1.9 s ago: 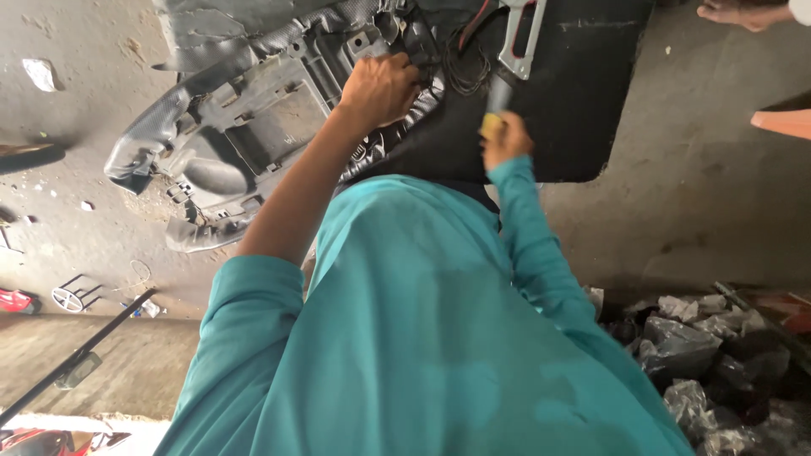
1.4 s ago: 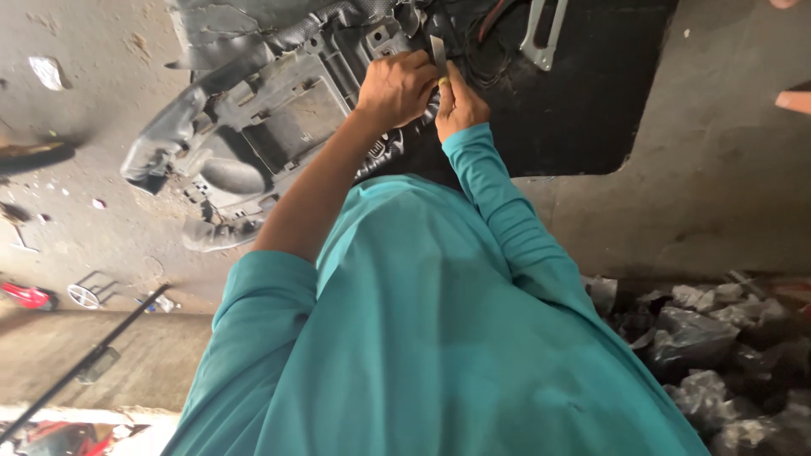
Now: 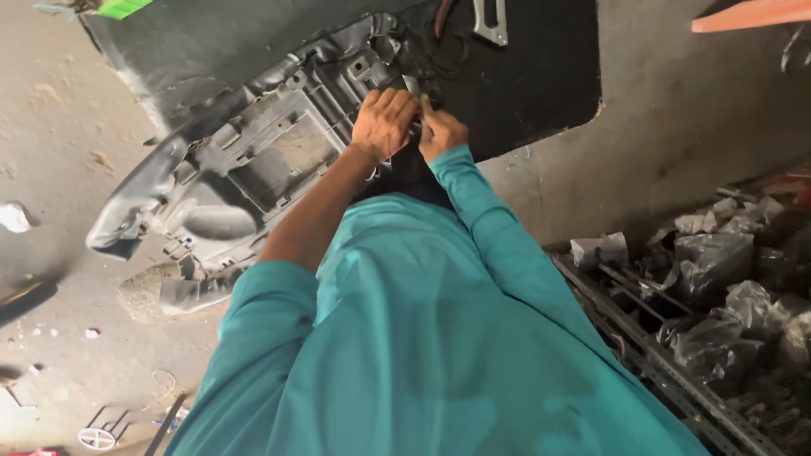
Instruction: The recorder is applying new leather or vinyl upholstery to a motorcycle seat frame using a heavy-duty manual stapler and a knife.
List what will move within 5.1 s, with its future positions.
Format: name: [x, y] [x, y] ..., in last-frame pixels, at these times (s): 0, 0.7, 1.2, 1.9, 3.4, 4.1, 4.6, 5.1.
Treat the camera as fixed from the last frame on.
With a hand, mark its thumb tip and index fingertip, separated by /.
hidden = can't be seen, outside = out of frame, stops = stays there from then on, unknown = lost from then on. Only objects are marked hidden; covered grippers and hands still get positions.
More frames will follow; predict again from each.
motorcycle seat with black vinyl cover: [269, 158] [260, 157] [251, 157] [293, 149] [328, 152] [281, 167] [280, 171] [269, 174]
yellow-handled knife blade: [414, 94] [414, 95] [413, 104] hidden [446, 111] [434, 132] [425, 132] [425, 144]
left hand: [410, 124]/[419, 99] [409, 140]/[418, 112] [402, 135]/[412, 115] [449, 130]/[445, 118] [420, 119]/[421, 108] [419, 150]/[422, 126] [410, 162]/[416, 146] [412, 171]/[418, 150]
right hand: [424, 120]/[422, 97] [419, 132]/[420, 128] [420, 129]/[420, 111] [442, 118]/[442, 116] [456, 119]/[451, 111] [441, 133]/[440, 124] [430, 130]/[426, 123] [434, 143]/[428, 128]

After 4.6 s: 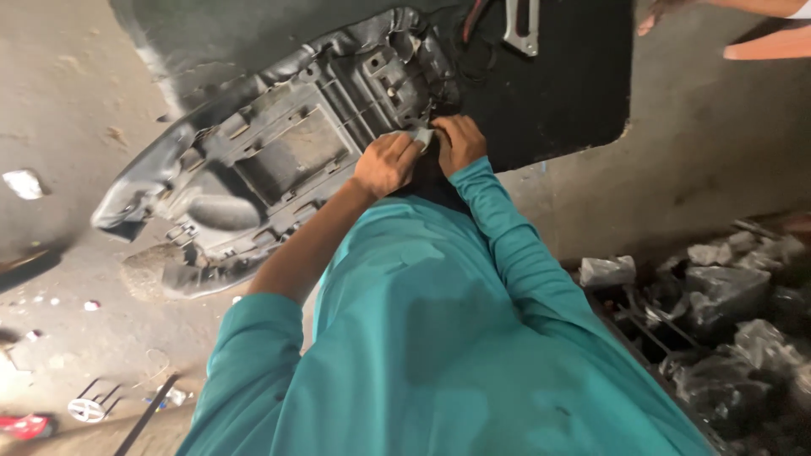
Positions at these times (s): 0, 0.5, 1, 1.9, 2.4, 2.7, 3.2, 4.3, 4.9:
yellow-handled knife blade: [433, 132] [441, 146] [436, 132] [427, 130] [422, 128] [416, 126] [411, 115] [412, 154] [438, 152]
black vinyl offcut: hidden hidden hidden [390, 122] [371, 111] [359, 118] [356, 95] [337, 96] [325, 65]
left hand: [415, 161]/[422, 145] [415, 170]/[423, 149] [394, 126]/[392, 116] [384, 121]/[384, 131] [359, 104]/[361, 119] [347, 104]/[356, 114] [361, 63]/[357, 77] [330, 50]/[335, 69] [310, 15]/[323, 23]
right hand: [438, 131]/[436, 123] [442, 145]/[437, 129] [437, 144]/[438, 133] [420, 136]/[411, 126] [420, 149]/[418, 135] [414, 143]/[412, 135] [406, 126]/[405, 118] [392, 156]/[395, 156] [423, 152]/[426, 148]

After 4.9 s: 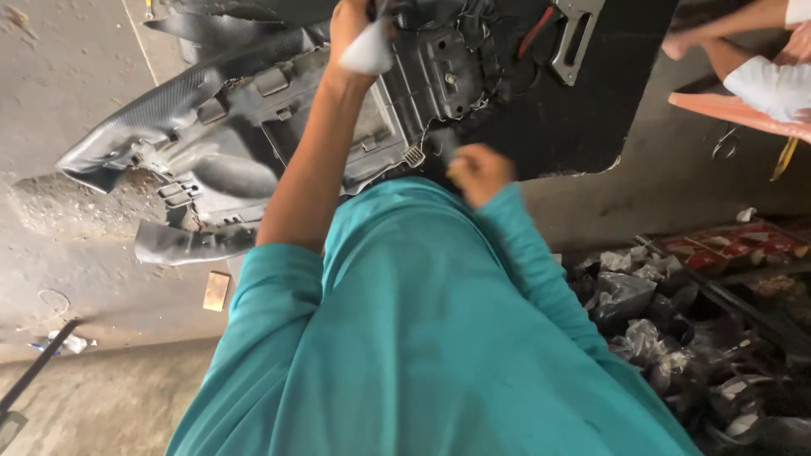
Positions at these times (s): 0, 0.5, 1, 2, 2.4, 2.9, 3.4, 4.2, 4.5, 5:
motorcycle seat with black vinyl cover: [289, 133] [289, 133] [340, 144] [297, 87] [275, 98] [322, 89] [321, 101] [363, 143] [355, 164] [351, 158]
yellow-handled knife blade: [450, 152] [576, 66] [576, 66] [576, 66] [576, 66] [576, 66] [576, 66] [555, 72] [554, 76] [552, 82]
metal staple gun with red handle: [570, 35] [570, 35] [570, 35] [570, 35] [570, 35] [570, 35] [570, 35] [570, 35] [562, 59] [549, 96]
left hand: outside [438, 94]/[415, 50] [444, 176]/[429, 141] [486, 157]/[512, 101] [492, 130]/[516, 94] [529, 114]/[528, 90] [527, 103]/[517, 97] [472, 160]/[476, 138] [468, 162]/[466, 143] [469, 159]/[457, 156]
right hand: [460, 159]/[461, 155] [527, 135]/[530, 128] [482, 137]/[472, 116] [497, 141]/[524, 110] [474, 148]/[511, 111] [544, 109]/[552, 83] [533, 93]/[528, 91] [559, 73]/[568, 66] unknown

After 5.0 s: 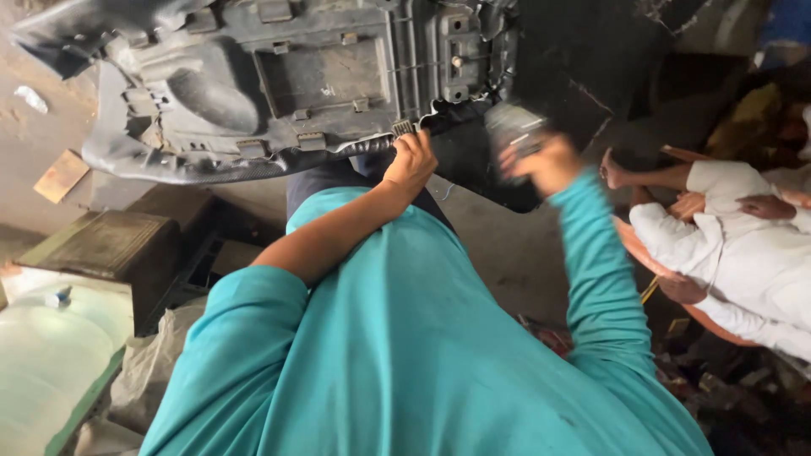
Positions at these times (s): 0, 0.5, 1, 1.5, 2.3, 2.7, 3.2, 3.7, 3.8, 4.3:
motorcycle seat with black vinyl cover: [298, 82] [295, 115] [284, 121] [295, 100] [289, 105] [297, 105] [296, 94] [293, 118] [297, 120] [297, 103]
metal staple gun with red handle: [517, 134] [457, 130] [446, 139] [473, 201] [437, 154] [444, 136] [507, 167] [501, 129] [502, 128] [510, 122]
left hand: [419, 153]/[409, 143] [423, 159]/[423, 153] [381, 156]/[386, 77] [369, 156]/[386, 82] [374, 150]/[386, 80] [373, 153]/[385, 83] [368, 155]/[380, 79] [412, 137]/[382, 89] [411, 136]/[382, 89] [411, 137]/[385, 81]
right hand: [519, 163]/[510, 141] [445, 138]/[451, 146] [439, 154]/[454, 156] [467, 202]/[468, 204] [430, 163]/[434, 170] [429, 161]/[446, 160] [497, 191]/[504, 167] [489, 159]/[503, 155] [485, 160]/[505, 156] [482, 156]/[490, 145]

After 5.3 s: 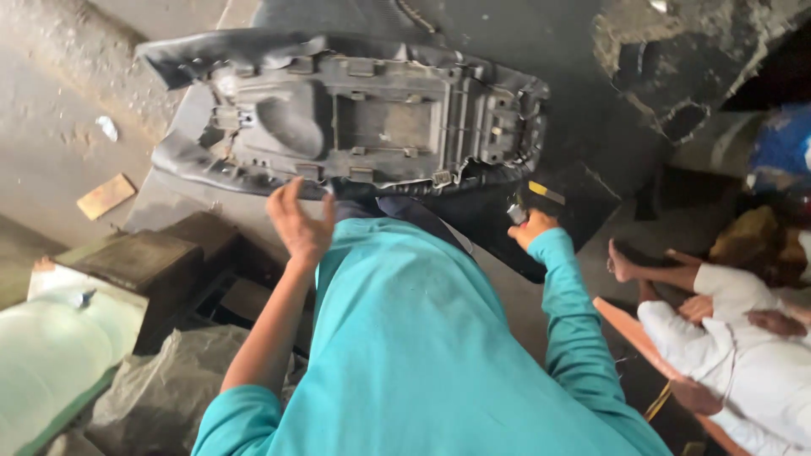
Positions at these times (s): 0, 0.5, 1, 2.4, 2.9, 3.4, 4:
motorcycle seat with black vinyl cover: [355, 120] [343, 119] [346, 114] [351, 86] [342, 69] [300, 37] [391, 85]
metal staple gun with red handle: [520, 213] [477, 204] [434, 151] [434, 151] [434, 151] [434, 151] [491, 181]
left hand: [328, 195]/[296, 178] [210, 174]/[228, 202] [307, 12]/[283, 19] [406, 177]/[418, 175] [385, 98]/[390, 57] [385, 18]/outside [421, 151]/[438, 125]
right hand: [512, 229]/[526, 221] [502, 224]/[521, 223] [441, 198]/[434, 197] unknown

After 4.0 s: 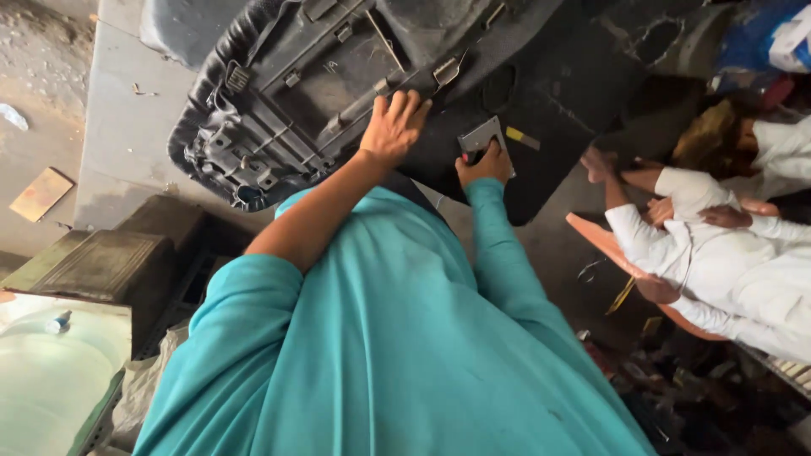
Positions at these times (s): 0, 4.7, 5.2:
motorcycle seat with black vinyl cover: [367, 63] [418, 38] [395, 49]
metal staple gun with red handle: [485, 144] [383, 148] [356, 149]
left hand: [414, 130]/[427, 100] [191, 119]/[186, 117] [302, 148]/[306, 152]
right hand: [458, 161]/[496, 141] [386, 176]/[387, 164] [358, 160]/[370, 162]

